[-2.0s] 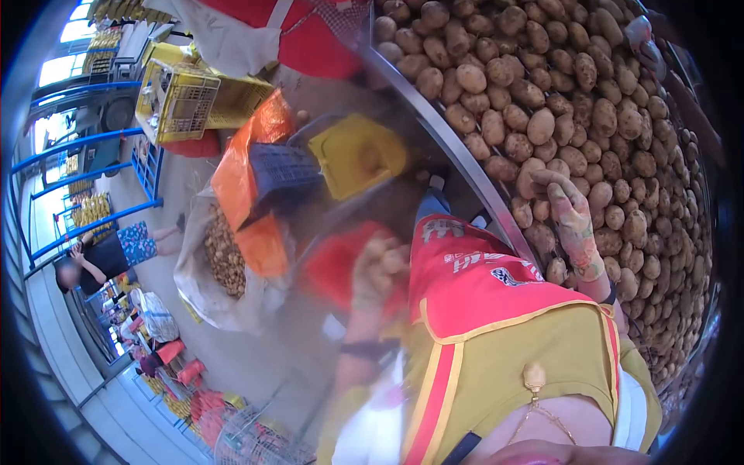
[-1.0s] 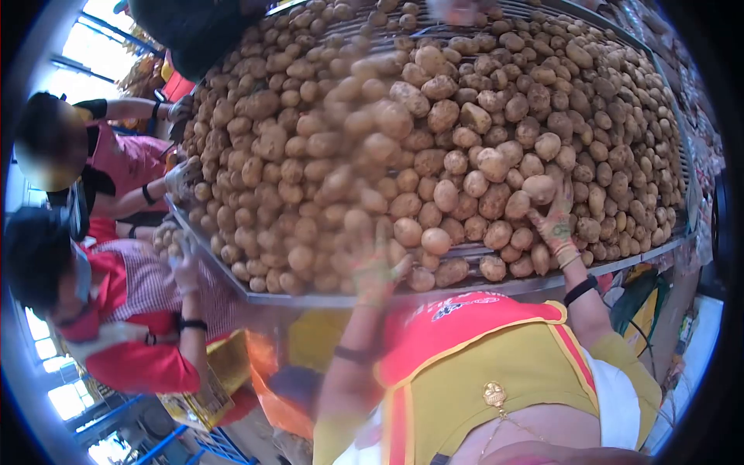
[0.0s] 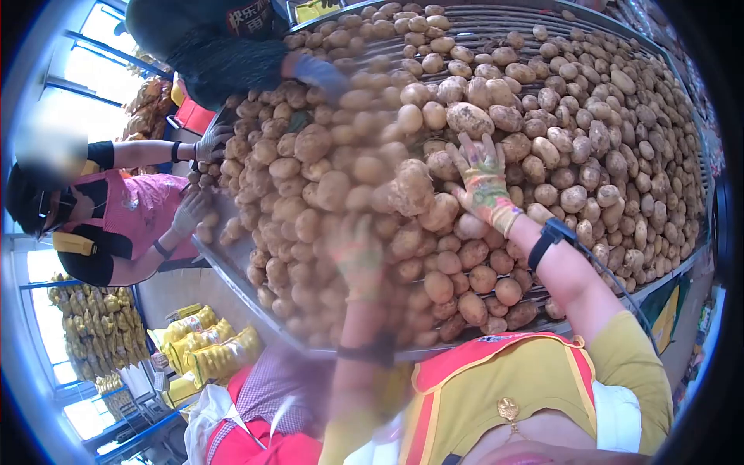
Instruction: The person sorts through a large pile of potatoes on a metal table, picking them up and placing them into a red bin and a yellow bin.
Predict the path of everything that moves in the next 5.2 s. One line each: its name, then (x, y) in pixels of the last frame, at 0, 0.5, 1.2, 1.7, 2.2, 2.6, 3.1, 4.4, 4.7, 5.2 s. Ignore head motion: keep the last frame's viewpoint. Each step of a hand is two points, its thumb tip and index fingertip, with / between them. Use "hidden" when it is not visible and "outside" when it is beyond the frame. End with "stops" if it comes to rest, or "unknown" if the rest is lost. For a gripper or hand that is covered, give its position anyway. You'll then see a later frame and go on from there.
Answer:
round brown potato: hidden hidden hidden hidden hidden hidden hidden (261, 292) (377, 288) (365, 282)
left hand: (374, 237)/(367, 215) (381, 250)/(371, 224) (427, 308)/(420, 295) (437, 342)/(429, 323) (396, 187)/(381, 161) (376, 123)/(362, 122) (371, 169)/(354, 167) (250, 289)/(249, 274) (375, 277)/(377, 269) (365, 271)/(369, 262)
right hand: (450, 188)/(450, 145) (495, 243)/(490, 213) (506, 310)/(519, 281) (517, 322)/(516, 289) (474, 266)/(469, 229) (470, 223)/(465, 195) (368, 107)/(366, 103) (364, 146)/(361, 135) (362, 143)/(354, 135) (366, 173)/(373, 157)

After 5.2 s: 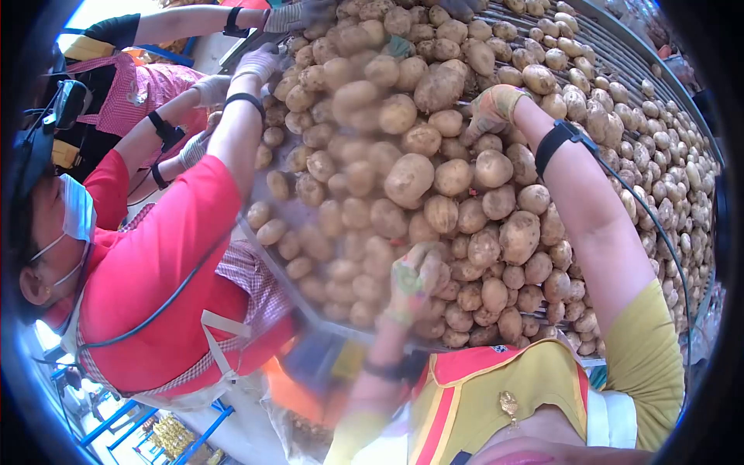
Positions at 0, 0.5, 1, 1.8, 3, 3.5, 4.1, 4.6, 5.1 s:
round brown potato: (434, 273) hidden hidden (435, 390) hidden hidden hidden hidden hidden
blemished brown potato: hidden (487, 181) (508, 233) (418, 380) hidden hidden hidden hidden hidden
left hand: (440, 261)/(445, 250) (348, 227)/(335, 209) (351, 242)/(388, 222) (397, 367)/(441, 352) (422, 436)/(411, 440) (471, 334)/(440, 320) (438, 222)/(412, 186) (427, 280)/(411, 253) (485, 231)/(465, 206)
right hand: (467, 143)/(471, 126) (498, 200)/(467, 174) (535, 214)/(480, 215) (443, 403)/(433, 397) (519, 402)/(501, 386) (547, 339)/(551, 313) (484, 223)/(482, 186) (561, 243)/(559, 216) (561, 299)/(568, 278)

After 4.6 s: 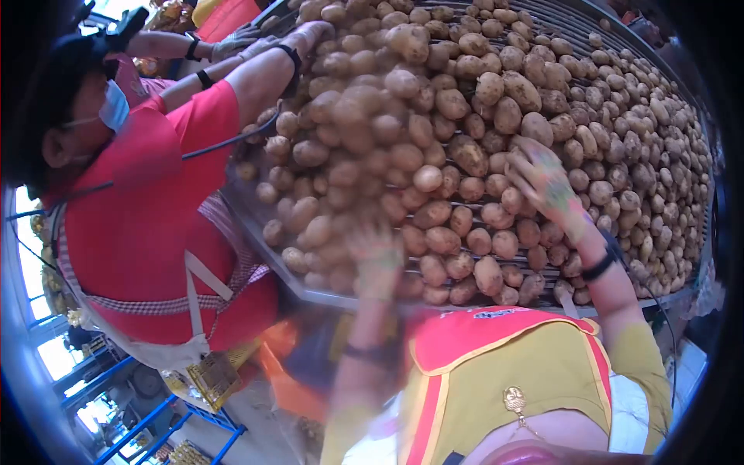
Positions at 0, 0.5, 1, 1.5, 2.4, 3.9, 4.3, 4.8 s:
smooth oval potato: (428, 178) (429, 177) (411, 214) (408, 221) hidden hidden hidden hidden
left hand: (399, 238)/(381, 214) (443, 179)/(421, 161) (399, 209)/(432, 196) (437, 270)/(405, 234) (439, 265)/(416, 244) (380, 429)/(389, 425) (457, 325)/(450, 315) (438, 297)/(428, 280)
right hand: (518, 177)/(508, 151) (538, 241)/(541, 218) (539, 239)/(540, 222) (545, 239)/(545, 222) (536, 240)/(537, 218) (563, 290)/(555, 286) (586, 289)/(583, 281) (520, 307)/(527, 270)

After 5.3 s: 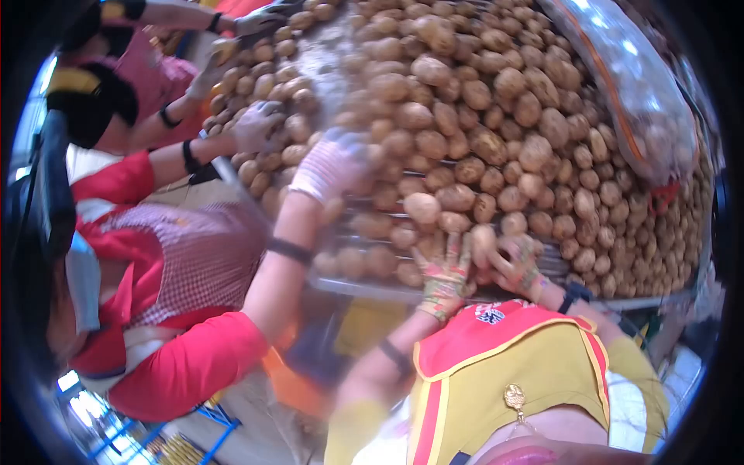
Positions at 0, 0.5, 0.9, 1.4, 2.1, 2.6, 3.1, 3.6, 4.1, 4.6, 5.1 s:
left hand: (470, 280)/(464, 236) (433, 272)/(427, 244) (480, 200)/(477, 168) (442, 249)/(434, 220) (476, 211)/(484, 187) (511, 198)/(508, 177) (513, 255)/(510, 246) (486, 249)/(480, 227) (550, 291)/(542, 272) (650, 401)/(660, 394) (635, 395)/(648, 390)
right hand: (489, 272)/(487, 256) (528, 191)/(527, 171) (462, 184)/(452, 164) (477, 117)/(474, 114) (540, 244)/(546, 219) (562, 239)/(560, 223) (530, 225)/(528, 205) (619, 271)/(634, 247) (528, 226)/(533, 191) (582, 191)/(580, 179) (567, 199)/(564, 187)

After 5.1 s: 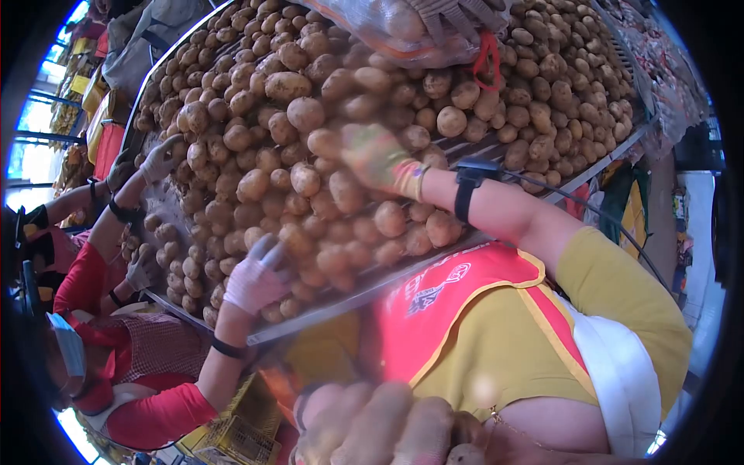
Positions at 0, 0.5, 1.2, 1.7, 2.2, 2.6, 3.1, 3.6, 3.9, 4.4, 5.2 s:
handful of small potatoes: hidden hidden hidden hidden hidden (411, 256) (379, 282) (354, 277) (352, 268) (361, 289) (432, 375)
left hand: (433, 396)/(434, 393) (301, 241)/(297, 232) (312, 229)/(301, 216) (340, 244)/(327, 232) (344, 227)/(335, 226) (396, 253)/(424, 231) (411, 263)/(387, 246) (346, 270)/(349, 247) (364, 260)/(355, 237) (388, 269)/(361, 256) (413, 388)/(416, 381)
right hand: (358, 160)/(351, 151) (432, 195)/(422, 189) (460, 253)/(452, 252) (467, 146)/(454, 140) (459, 239)/(451, 229) (438, 230)/(431, 217) (407, 205)/(397, 194) (377, 174)/(373, 159) (366, 177)/(358, 160) (376, 182)/(361, 185) (368, 298)/(350, 305)

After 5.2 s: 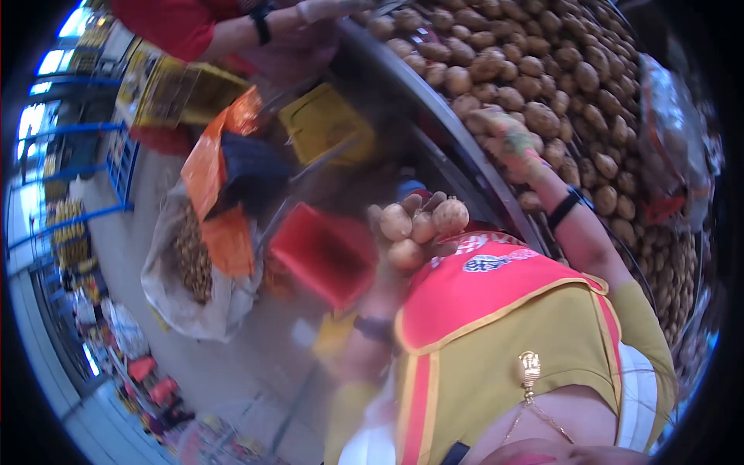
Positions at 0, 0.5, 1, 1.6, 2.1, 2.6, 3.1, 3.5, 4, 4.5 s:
handful of small potatoes: (415, 228) (329, 255) hidden hidden hidden hidden hidden hidden hidden hidden
large pale potato: hidden hidden hidden hidden hidden hidden hidden (531, 91) (574, 119) (514, 97)
left hand: (377, 214)/(411, 207) (325, 267)/(328, 257) (520, 203)/(529, 175) (533, 202)/(540, 187) (508, 106)/(524, 81) (507, 144)/(530, 108) (498, 78)/(510, 51) (527, 102)/(531, 94) (574, 92)/(582, 117) (513, 70)/(523, 87)
right hand: (479, 137)/(466, 120) (419, 245)/(399, 222) (600, 289)/(614, 281) (598, 274)/(618, 288) (578, 131)/(592, 119) (598, 210)/(623, 204) (534, 104)/(557, 80) (543, 126)/(554, 109) (615, 124)/(624, 119) (594, 201)/(607, 190)

